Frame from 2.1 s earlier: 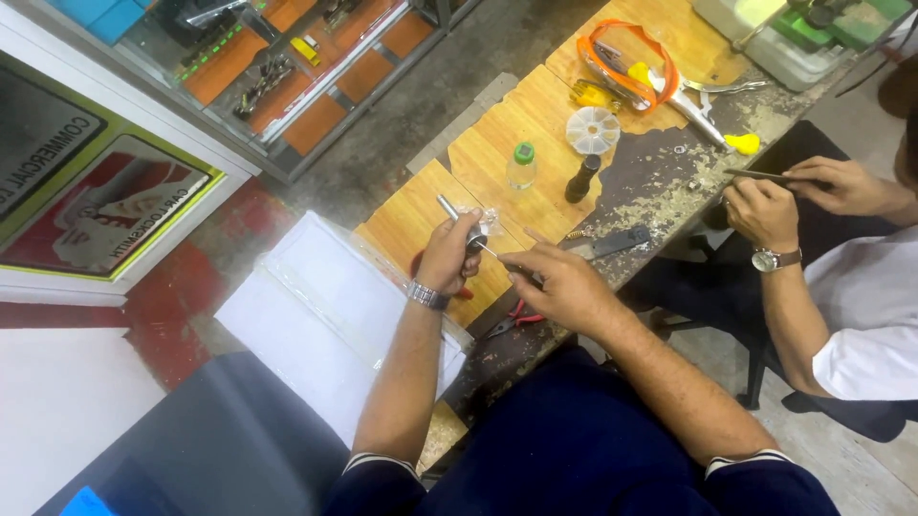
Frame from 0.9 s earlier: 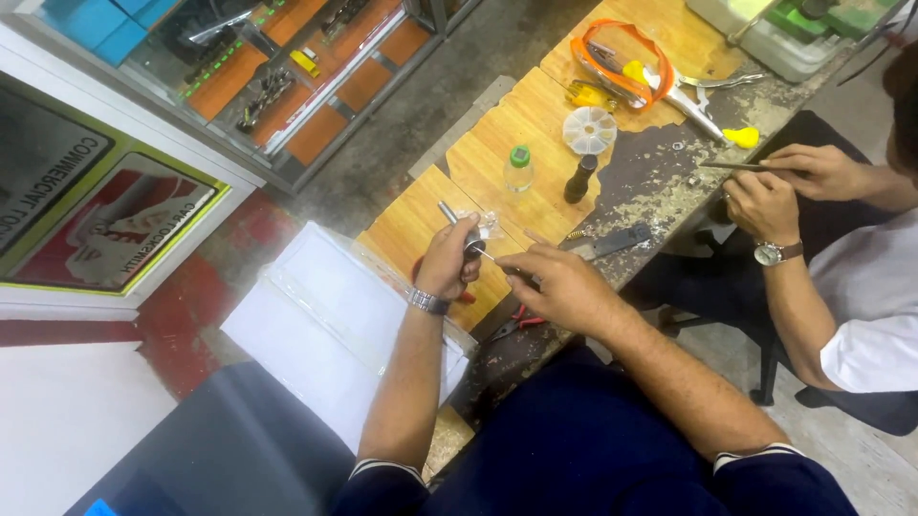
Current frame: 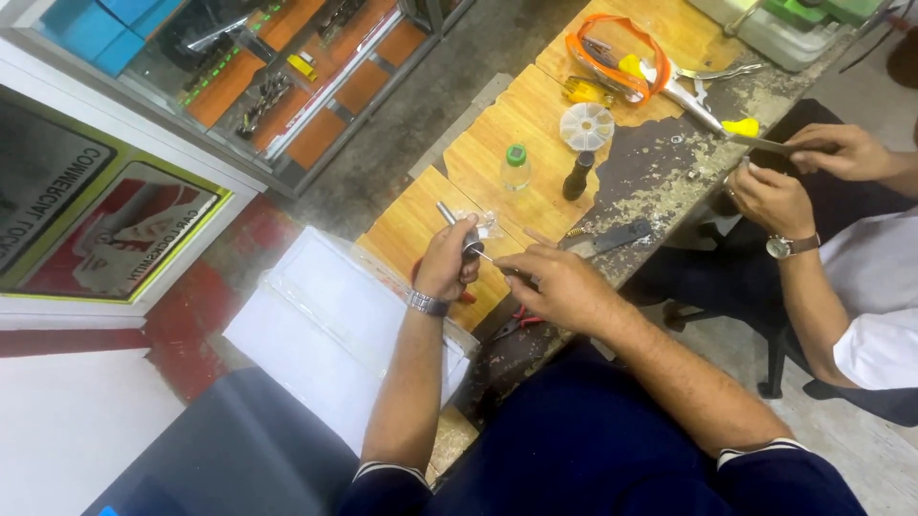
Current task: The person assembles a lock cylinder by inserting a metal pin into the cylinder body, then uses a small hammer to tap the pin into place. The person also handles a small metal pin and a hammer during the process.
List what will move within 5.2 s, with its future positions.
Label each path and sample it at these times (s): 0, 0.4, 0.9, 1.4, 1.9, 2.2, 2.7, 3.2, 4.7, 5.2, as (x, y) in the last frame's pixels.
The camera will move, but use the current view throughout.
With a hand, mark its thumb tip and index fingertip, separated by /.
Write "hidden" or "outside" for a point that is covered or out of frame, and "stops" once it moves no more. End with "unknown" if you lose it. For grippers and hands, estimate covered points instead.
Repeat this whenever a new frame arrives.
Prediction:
chrome lock cylinder with shaft: (465, 238) (464, 239) (473, 240) (475, 237) (472, 238) (471, 236) (470, 231) (469, 229) (541, 252) (546, 252)
thin metal pick with dark handle: (508, 269) (512, 267) (535, 240) (532, 250) (520, 270) (509, 273) hidden hidden (514, 260) (514, 260)
left hand: (475, 212)/(473, 237) (472, 212)/(472, 237) (484, 223)/(481, 240) (488, 221)/(485, 241) (484, 221)/(483, 242) (483, 221)/(482, 241) (483, 214)/(483, 232) (479, 212)/(480, 231) (476, 213)/(462, 208) (476, 213)/(463, 207)
right hand: (512, 278)/(499, 262) (522, 277)/(505, 261) (547, 254)/(531, 230) (535, 262)/(524, 244) (524, 279)/(513, 265) (508, 284)/(499, 272) (496, 266)/(501, 230) (475, 259)/(487, 231) (547, 272)/(557, 254) (552, 271)/(558, 251)

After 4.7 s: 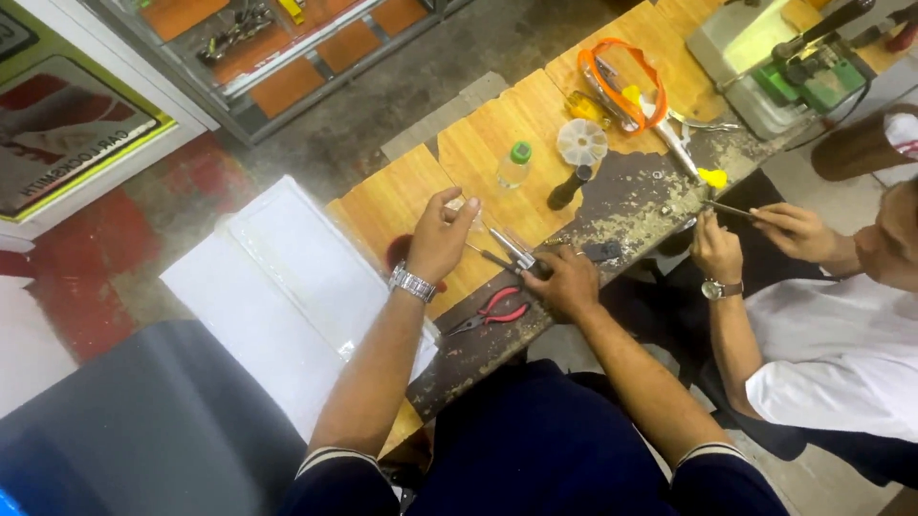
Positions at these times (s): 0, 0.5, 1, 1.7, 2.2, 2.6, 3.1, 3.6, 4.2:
left hand: (475, 200)/(457, 192) (475, 200)/(458, 191) (475, 201)/(459, 189) (473, 203)/(458, 190) (496, 213)/(489, 210) (569, 276)/(562, 274) outside outside outside
right hand: (521, 273)/(533, 258) (525, 273)/(534, 255) (524, 275)/(536, 253) (534, 286)/(549, 251) (578, 390)/(583, 371) (615, 400)/(614, 387) (676, 462)/(666, 455) (644, 513)/(643, 509) outside

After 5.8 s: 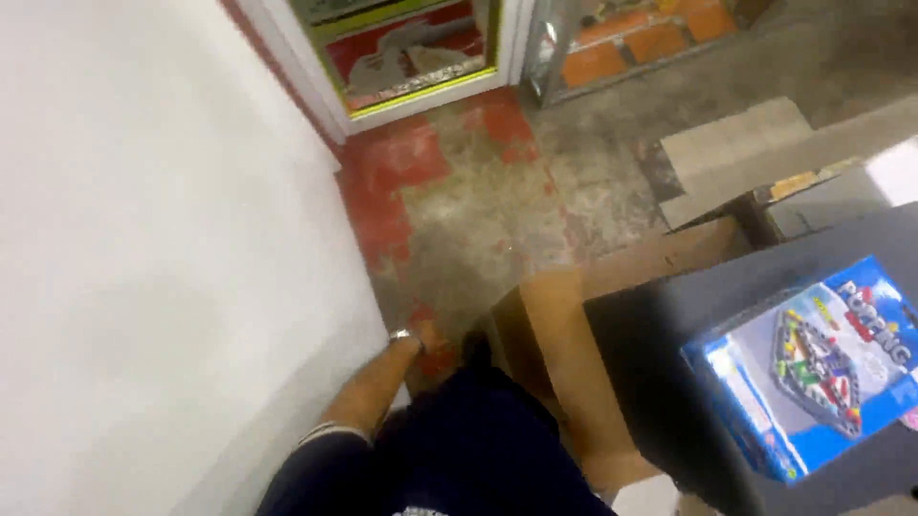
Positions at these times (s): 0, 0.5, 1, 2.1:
left hand: (447, 342)/(436, 337) (417, 243)/(392, 258) (454, 119)/(444, 123) (669, 14)/(655, 21)

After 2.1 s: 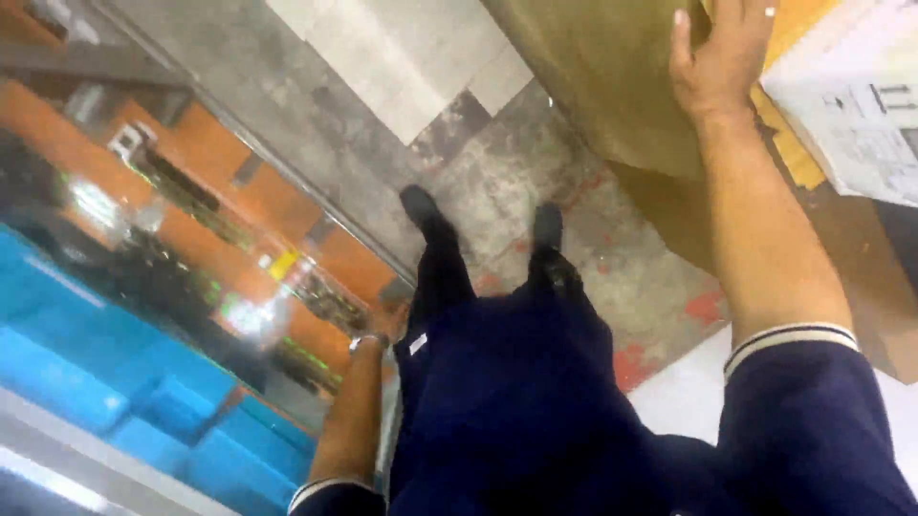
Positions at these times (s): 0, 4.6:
left hand: (409, 301)/(407, 302) (369, 279)/(368, 281)
right hand: (682, 14)/outside (649, 51)/outside

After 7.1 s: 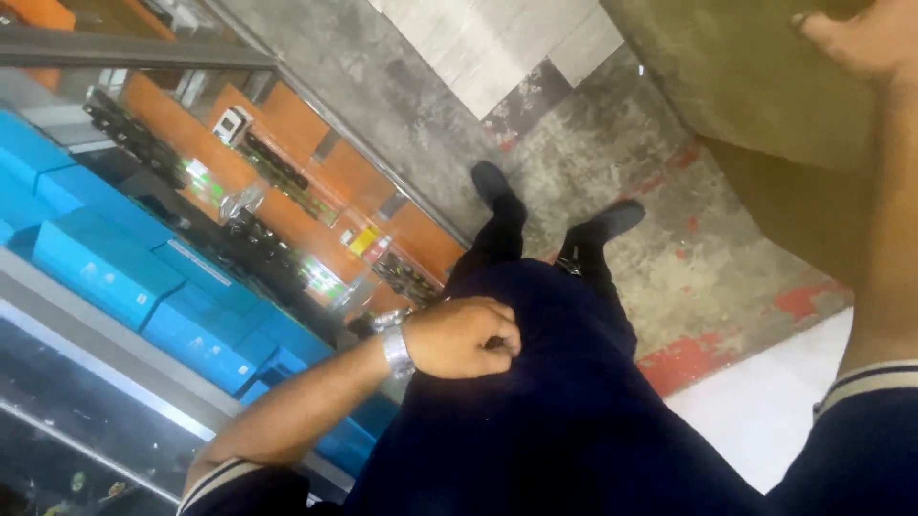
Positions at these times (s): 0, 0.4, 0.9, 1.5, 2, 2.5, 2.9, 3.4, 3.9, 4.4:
left hand: (508, 358)/(509, 364) (498, 354)/(500, 362) (419, 393)/(454, 313) (462, 383)/(485, 320) (466, 376)/(486, 320) (458, 384)/(480, 317) (417, 376)/(468, 312) (428, 394)/(458, 314) (416, 289)/(425, 264) (490, 279)/(477, 270)
right hand: (797, 15)/outside (798, 15)/(851, 24) unknown

